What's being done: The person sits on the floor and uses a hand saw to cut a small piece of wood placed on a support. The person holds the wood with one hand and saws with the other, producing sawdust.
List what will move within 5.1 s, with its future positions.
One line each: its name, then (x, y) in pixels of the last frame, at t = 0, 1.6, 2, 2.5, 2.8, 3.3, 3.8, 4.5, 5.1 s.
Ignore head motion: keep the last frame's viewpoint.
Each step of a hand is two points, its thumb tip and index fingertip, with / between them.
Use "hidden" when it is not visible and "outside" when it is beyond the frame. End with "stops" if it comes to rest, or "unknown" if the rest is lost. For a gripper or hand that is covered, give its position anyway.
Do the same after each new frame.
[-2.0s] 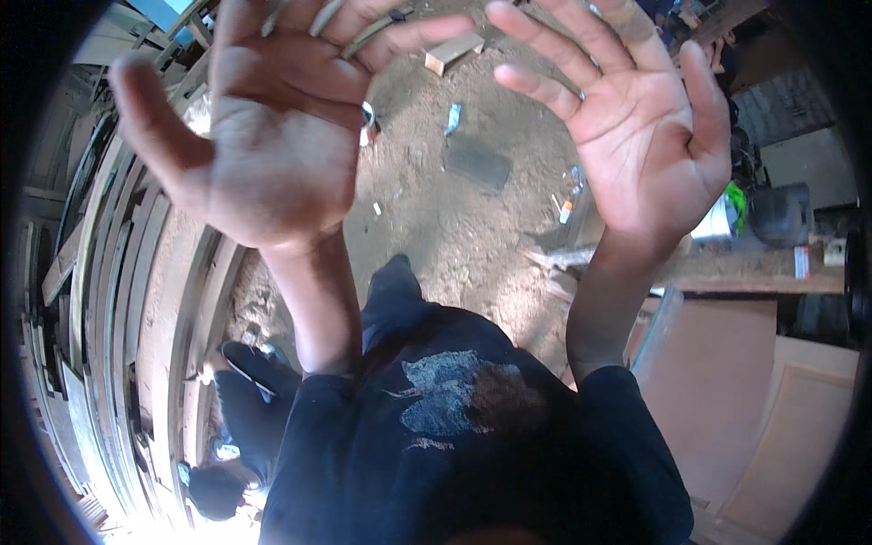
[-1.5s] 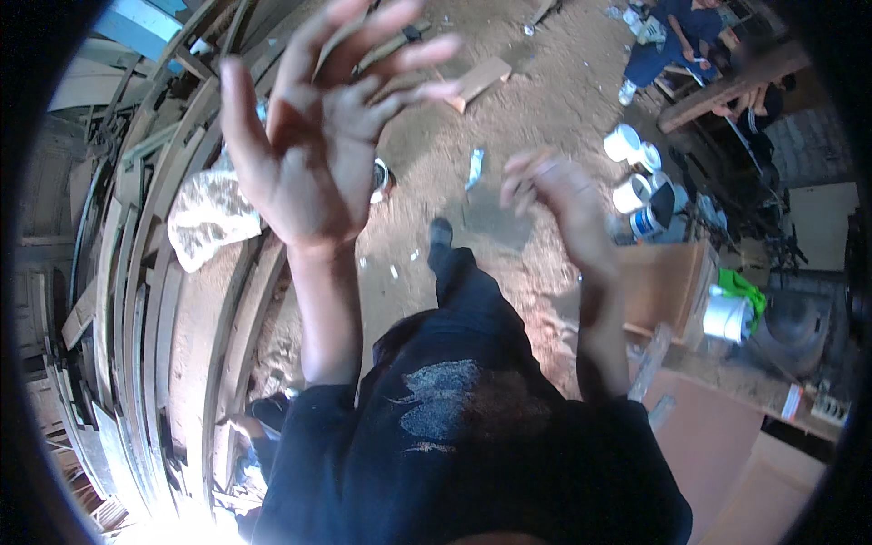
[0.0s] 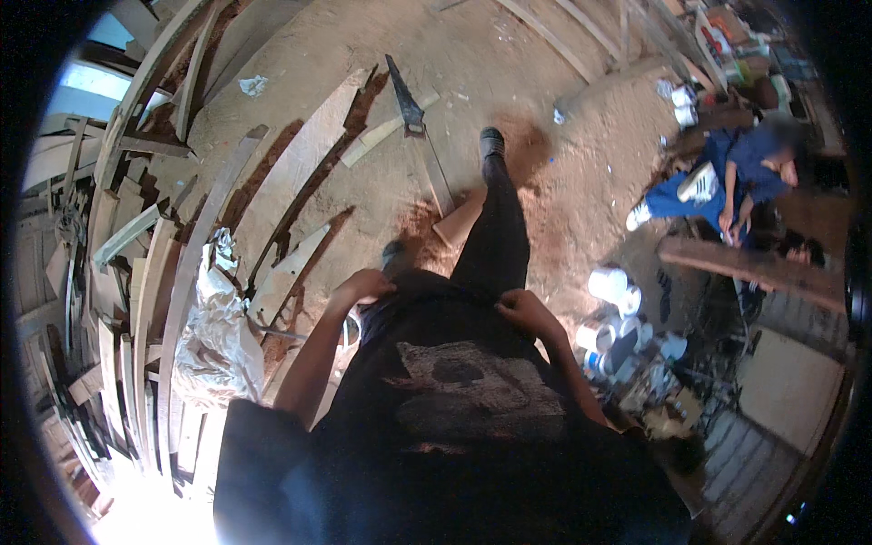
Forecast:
hand saw: (406, 99) (413, 75) (443, 48) (446, 45) (459, 46) (468, 39) (455, 40) (452, 56) (455, 73)
smooth tan wooden plank: (435, 177) (435, 177) (435, 177) (425, 168) (423, 171) (409, 135) (413, 144) (422, 161) (428, 164)
left hand: (394, 291)/(378, 293) (465, 182)/(459, 171) (445, 191)/(436, 180) (436, 169)/(416, 174) (436, 177)/(412, 178) (423, 137)/(395, 129) (428, 153)/(399, 148) (422, 152)/(409, 156) (384, 140)/(372, 121)
right hand: (495, 310)/(503, 310) (417, 78)/(417, 77) (458, 54)/(460, 55) (461, 55)/(466, 58) (471, 54)/(474, 55) (478, 48)/(483, 50) (476, 46)/(480, 48) (468, 53)/(468, 52) (476, 62)/(479, 63)

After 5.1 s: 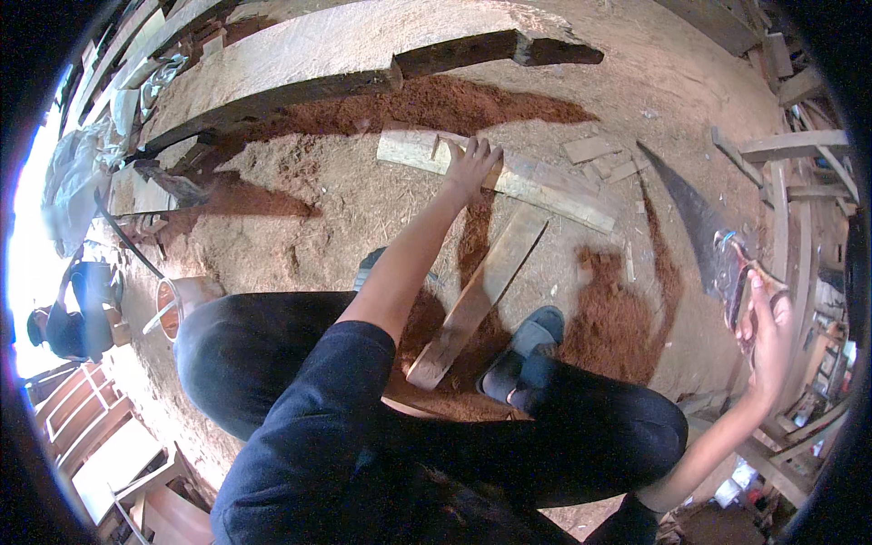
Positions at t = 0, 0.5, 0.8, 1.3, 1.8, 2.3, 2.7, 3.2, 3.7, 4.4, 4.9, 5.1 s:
hand saw: (708, 245) (688, 258) (687, 255) (700, 267) (707, 268) (700, 255) (679, 275) (630, 320) stops
smooth tan wooden plank: (480, 296) (480, 296) (480, 296) (480, 296) (480, 296) (480, 296) (480, 296) (497, 291) (555, 163) (290, 139) (302, 168) (329, 165)
rough pale plank with green edge: (499, 173) (492, 172) (495, 183) (497, 184) (463, 208) (461, 211) (470, 218) (466, 223) (466, 223) (469, 225) (520, 292) (508, 286)
left hand: (479, 192)/(497, 148) (497, 161)/(500, 142) (495, 171)/(490, 159) (474, 185)/(472, 162) (440, 227)/(435, 213) (440, 240)/(431, 213) (462, 253)/(453, 207) (514, 304)/(488, 265) (575, 191)/(523, 124) (334, 131)/(275, 101) (359, 131)/(287, 94) (394, 152)/(315, 98)
right hand: (758, 278)/(750, 283) (743, 279)/(734, 280) (743, 270)/(734, 270) (735, 267)/(730, 281) (743, 270)/(737, 279) (744, 260)/(738, 266) (708, 309)/(701, 300) (685, 353)/(680, 341) (600, 253)/(606, 230) (411, 227)/(429, 229) (516, 283)/(542, 283) (510, 262)/(559, 275)

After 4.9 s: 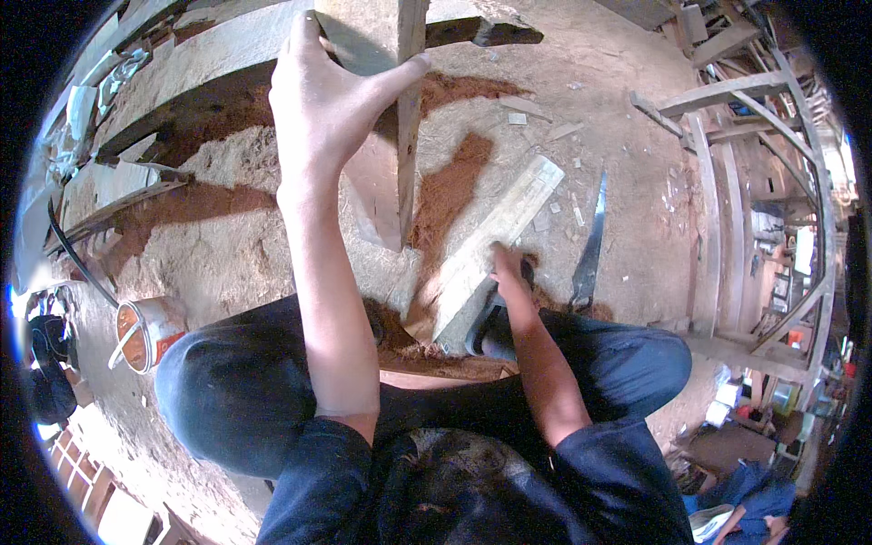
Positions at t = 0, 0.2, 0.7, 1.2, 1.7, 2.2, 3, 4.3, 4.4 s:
smooth tan wooden plank: (381, 75) (401, 77) (421, 49) (427, 54) (448, 61) (474, 58) (530, 155) (457, 223) (440, 215)
rough pale plank with green edge: (488, 249) (475, 245) (482, 246) (473, 244) (444, 269) (436, 262) (445, 276) stops
left hand: (419, 60)/(343, 33) (440, 80)/(361, 41) (455, 101)/(371, 46) (454, 105)/(380, 53) (462, 120)/(399, 66) (473, 134)/(423, 71) (505, 206)/(491, 137) (458, 239)/(472, 199) (443, 231)/(455, 187)
right hand: (481, 243)/(502, 243) (470, 227)/(516, 233) (520, 204)/(517, 232) (510, 202)/(506, 227) (453, 225)/(459, 243) (456, 231)/(461, 249) (653, 226)/(655, 231) (539, 401)/(541, 407) (540, 402)/(541, 407)

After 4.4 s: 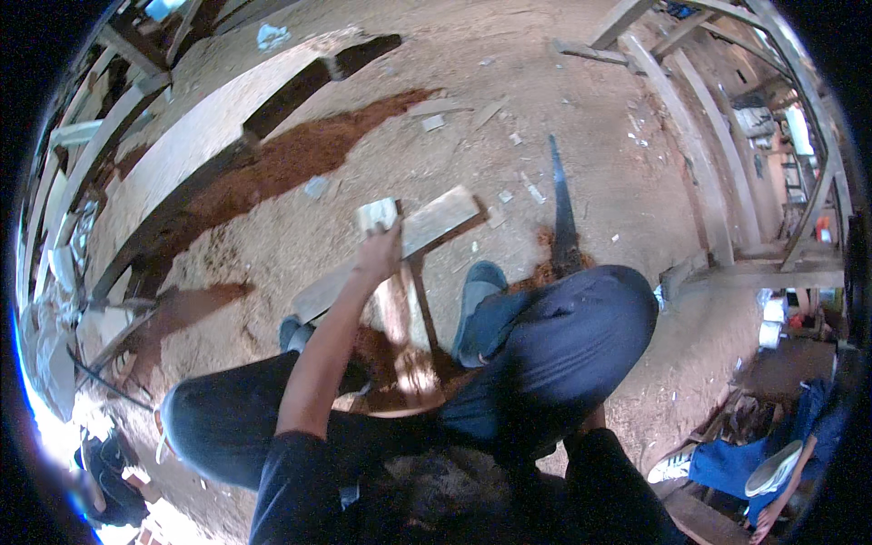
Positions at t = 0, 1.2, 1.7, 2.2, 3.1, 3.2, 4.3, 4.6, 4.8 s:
hand saw: (565, 225) (591, 224) (664, 207) (476, 243) (465, 241) (464, 240) (464, 231) (476, 224) (515, 218)
smooth tan wooden plank: (390, 249) (397, 236) (402, 235) (404, 236) (409, 234) (409, 235) (407, 234) (404, 235) (410, 227)
left hand: (403, 262)/(399, 215) (399, 249)/(406, 208) (440, 238)/(431, 197) (447, 238)/(431, 193) (450, 206)/(433, 197) (451, 206)/(433, 197) (454, 207)/(433, 200) (453, 202)/(434, 202) (437, 173)/(427, 183)
right hand: (568, 393)/(571, 399) (606, 296)/(603, 306) (699, 258)/(691, 260) (499, 312)/(505, 314) (464, 300)/(476, 302) (462, 301)/(475, 303) (465, 292)/(479, 305) (487, 288)/(490, 301) (526, 282)/(522, 293)

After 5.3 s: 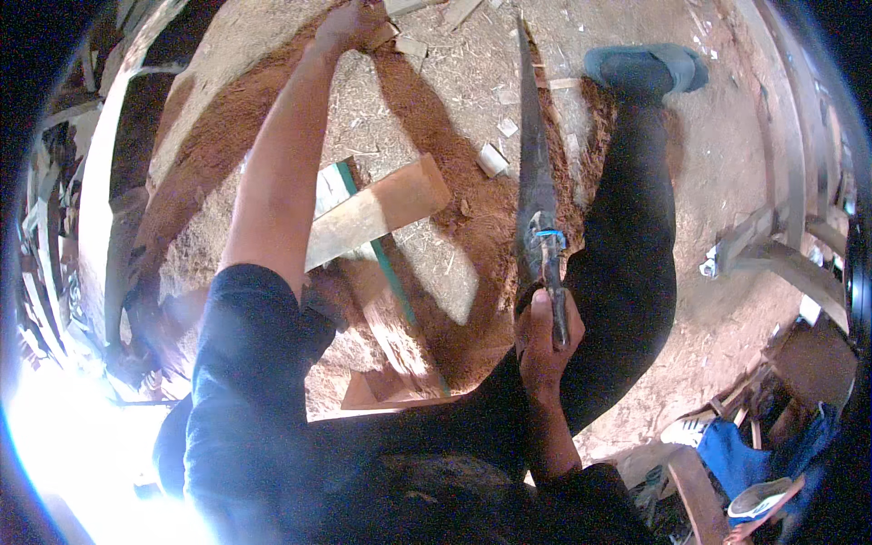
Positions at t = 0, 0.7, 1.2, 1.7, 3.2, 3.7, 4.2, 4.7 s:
hand saw: (535, 191) (515, 189) (514, 189) (505, 187) (499, 203) (508, 199) (535, 213) (545, 221)
small thin wood piece: (379, 30) (342, 29) (357, 128) (363, 139) (369, 126) (365, 119) (363, 119) (356, 118)
left hand: (375, 6)/outside (338, 68)/(317, 47) (395, 143)/(360, 142) (399, 146)/(366, 152) (381, 140)/(410, 120) (381, 136)/(406, 113) (369, 143)/(414, 121) (370, 139)/(412, 122)
right hand: (542, 291)/(536, 305) (520, 275)/(513, 284) (518, 252)/(512, 263) (503, 249)/(501, 249) (500, 258)/(495, 269) (505, 257)/(502, 270) (532, 277)/(527, 284) (542, 280)/(534, 287)

